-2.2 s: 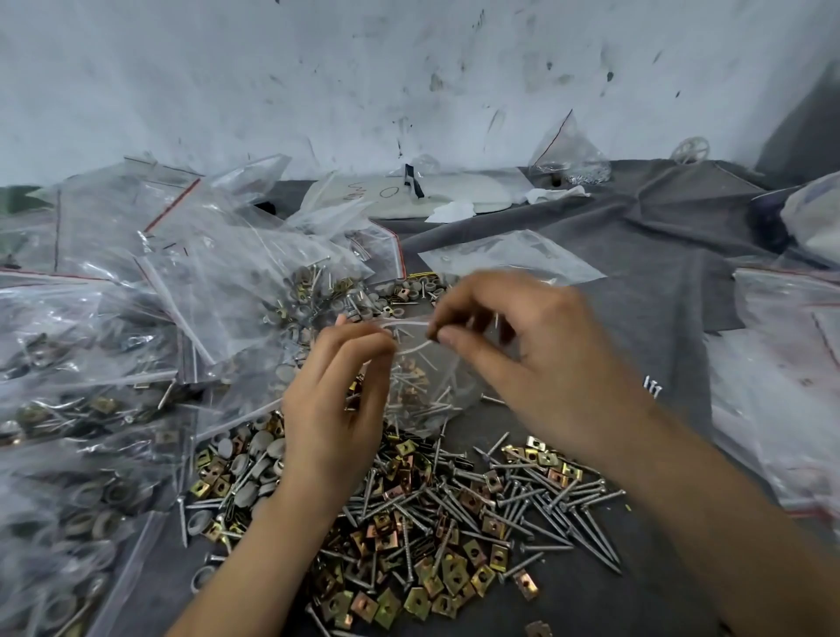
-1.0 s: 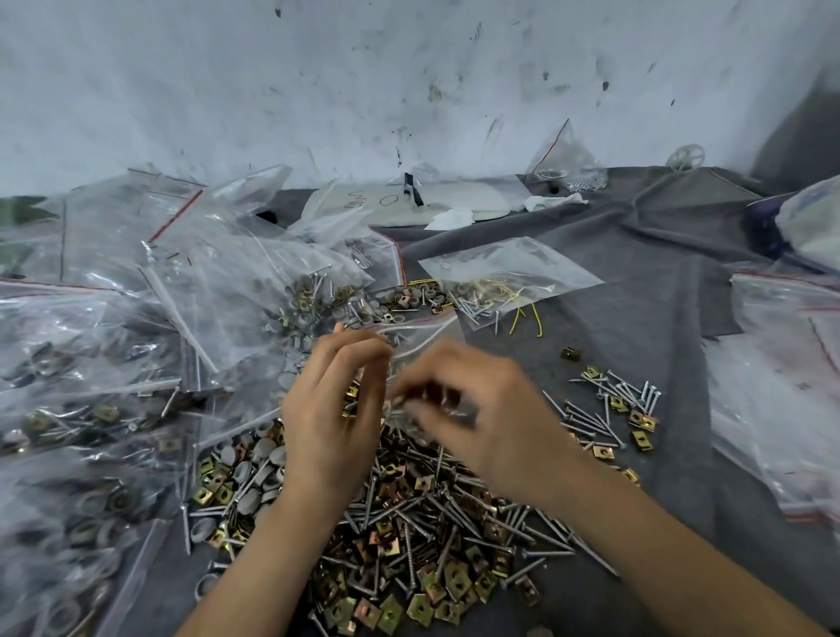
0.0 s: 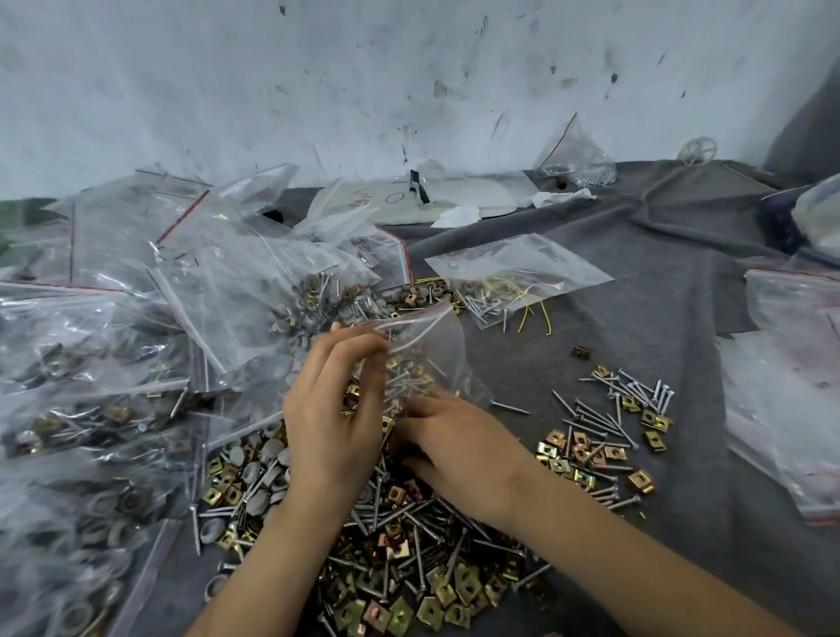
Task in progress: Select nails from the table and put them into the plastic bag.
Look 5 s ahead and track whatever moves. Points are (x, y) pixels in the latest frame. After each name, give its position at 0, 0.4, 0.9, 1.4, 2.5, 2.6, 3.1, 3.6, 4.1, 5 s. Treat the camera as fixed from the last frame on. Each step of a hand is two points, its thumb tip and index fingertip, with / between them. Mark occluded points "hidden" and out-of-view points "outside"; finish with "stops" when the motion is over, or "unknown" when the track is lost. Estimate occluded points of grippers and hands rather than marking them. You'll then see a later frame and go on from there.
small clear zip bag: (428, 359) (422, 349) (434, 371) (429, 362) (513, 327) (510, 339) (525, 355) (508, 359) (511, 371) (505, 354)
left hand: (371, 347)/(377, 343) (375, 353)/(381, 348) (396, 355)/(402, 350) (401, 348)/(402, 335) (352, 330)/(361, 321) (353, 328)/(361, 324) (490, 345)/(488, 324) (359, 347)/(363, 335) (488, 347)/(485, 332) (377, 309)/(381, 305)
right hand: (399, 444)/(386, 434) (388, 420)/(387, 411) (474, 340)/(469, 332) (412, 468)/(401, 450) (523, 323)/(512, 286) (518, 336)/(511, 301) (499, 362)/(498, 321) (505, 381)/(502, 340) (493, 385)/(484, 337) (505, 382)/(498, 339)

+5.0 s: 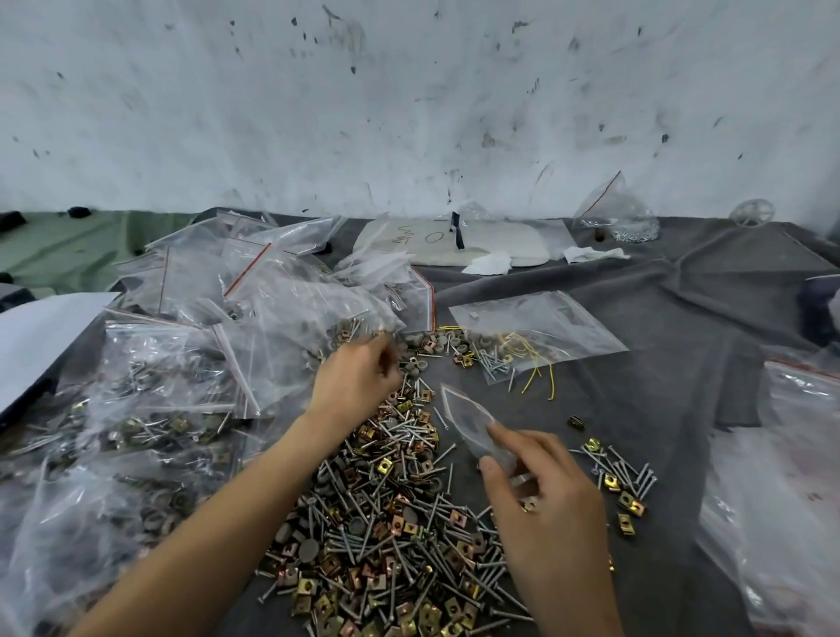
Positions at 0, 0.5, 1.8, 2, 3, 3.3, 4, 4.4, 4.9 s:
small clear zip bag: (482, 435) (479, 434) (480, 441) (478, 434) (478, 446) (479, 435) (493, 438) (511, 455) (519, 454)
left hand: (392, 362)/(396, 359) (450, 398)/(456, 368) (459, 418)/(467, 417) (375, 350)/(394, 349) (459, 425)/(461, 417) (404, 347)/(416, 343) (483, 393)/(485, 388) (508, 424)/(506, 422) (490, 405)/(515, 354)
right hand: (478, 459)/(477, 420) (472, 457)/(474, 419) (471, 458)/(471, 420) (477, 458)/(475, 423) (461, 459)/(459, 423) (479, 463)/(478, 428) (504, 464)/(496, 431) (523, 451)/(511, 428) (561, 426)/(561, 383)

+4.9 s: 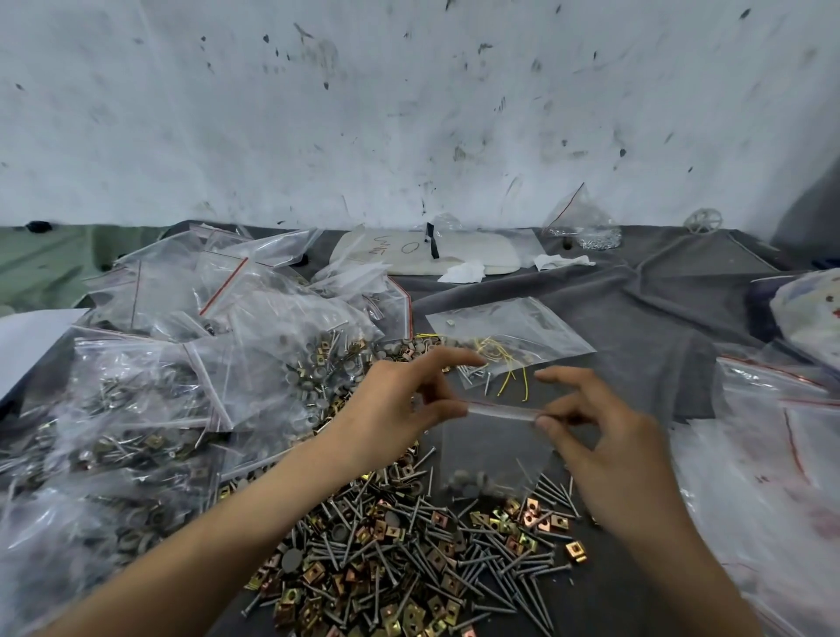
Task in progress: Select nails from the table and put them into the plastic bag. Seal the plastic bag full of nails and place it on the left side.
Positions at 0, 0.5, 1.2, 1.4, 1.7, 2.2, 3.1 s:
small clear zip bag: (493, 452) (485, 459) (476, 459) (475, 461) (478, 468) stops
left hand: (466, 407)/(487, 357) (471, 422)/(473, 417) (467, 423)/(468, 418) (471, 426)/(469, 425) (472, 430)/(471, 429) (471, 429)/(465, 437) (473, 427)/(472, 434)
right hand: (532, 424)/(529, 382) (485, 434)/(489, 432) (471, 431)/(473, 427) (472, 435)/(476, 429) (473, 436)/(483, 430) (473, 446)/(479, 440) (490, 439)/(502, 443)

